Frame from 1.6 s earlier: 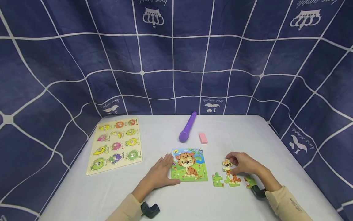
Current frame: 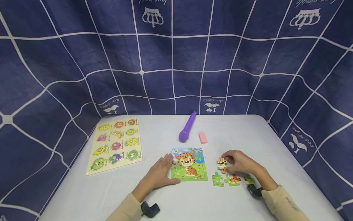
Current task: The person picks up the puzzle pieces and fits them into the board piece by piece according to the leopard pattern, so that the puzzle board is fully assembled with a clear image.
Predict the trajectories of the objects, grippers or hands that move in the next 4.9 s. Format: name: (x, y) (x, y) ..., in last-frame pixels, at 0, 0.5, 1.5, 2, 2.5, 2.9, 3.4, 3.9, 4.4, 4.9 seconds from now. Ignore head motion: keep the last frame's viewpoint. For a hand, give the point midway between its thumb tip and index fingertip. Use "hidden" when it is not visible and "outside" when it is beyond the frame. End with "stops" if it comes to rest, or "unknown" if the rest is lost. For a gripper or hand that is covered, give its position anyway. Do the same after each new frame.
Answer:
leopard face puzzle piece: (222, 163) (205, 162) (187, 162) stops
right hand: (224, 167) (206, 165) (188, 164) (188, 164) (186, 164) (186, 165) (186, 165) (191, 165) (211, 164) (236, 165)

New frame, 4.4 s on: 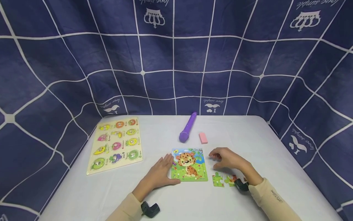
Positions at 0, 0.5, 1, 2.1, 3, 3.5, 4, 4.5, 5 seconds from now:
blue and green puzzle piece: (244, 166) (244, 166) (243, 166) (244, 167) (244, 167) (244, 166) (243, 164) (233, 163) (213, 162)
right hand: (211, 165) (236, 166) (245, 170) (248, 171) (248, 172) (249, 171) (248, 169) (237, 167) (216, 166)

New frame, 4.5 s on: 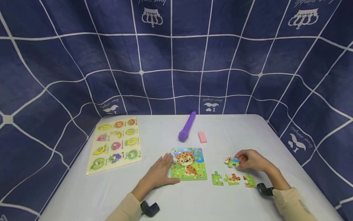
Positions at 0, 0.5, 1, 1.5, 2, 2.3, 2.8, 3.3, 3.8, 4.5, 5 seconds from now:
blue and green puzzle piece: (232, 162) (212, 161) (200, 162) stops
right hand: (236, 166) (215, 165) (202, 166) (198, 165) (198, 166) (198, 166) (198, 166) (196, 165) (197, 163) (206, 169) (213, 177)

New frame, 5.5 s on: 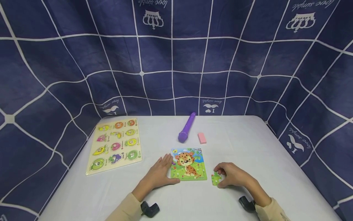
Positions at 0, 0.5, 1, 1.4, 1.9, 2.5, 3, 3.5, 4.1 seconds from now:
green grass corner puzzle piece: (217, 179) (216, 179) (217, 180) (216, 180) (216, 176) (211, 171) (194, 170) (182, 170) (178, 172)
right hand: (216, 183) (216, 184) (216, 184) (216, 184) (216, 178) (211, 173) (193, 172) (181, 172) (177, 174)

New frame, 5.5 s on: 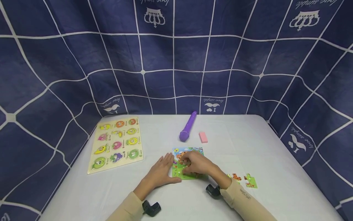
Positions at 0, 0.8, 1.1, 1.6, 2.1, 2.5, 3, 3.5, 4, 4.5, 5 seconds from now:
leopard paws puzzle piece: (235, 177) (235, 177) (235, 177) (235, 177) (235, 177) (234, 179) (234, 179) (235, 179) (233, 177) (230, 175) (228, 175)
right hand: (180, 170) (185, 169) (191, 171) (211, 172) (227, 178) (235, 183) (236, 184) (237, 184) (235, 181) (232, 178) (230, 179)

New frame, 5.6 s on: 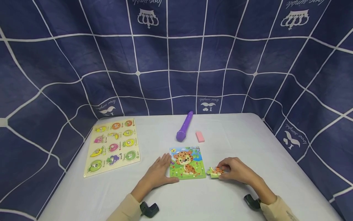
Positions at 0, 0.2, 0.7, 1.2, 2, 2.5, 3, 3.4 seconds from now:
leopard paws puzzle piece: (215, 173) (210, 172) (196, 171) (189, 170) stops
right hand: (218, 175) (213, 175) (198, 175) (190, 174) stops

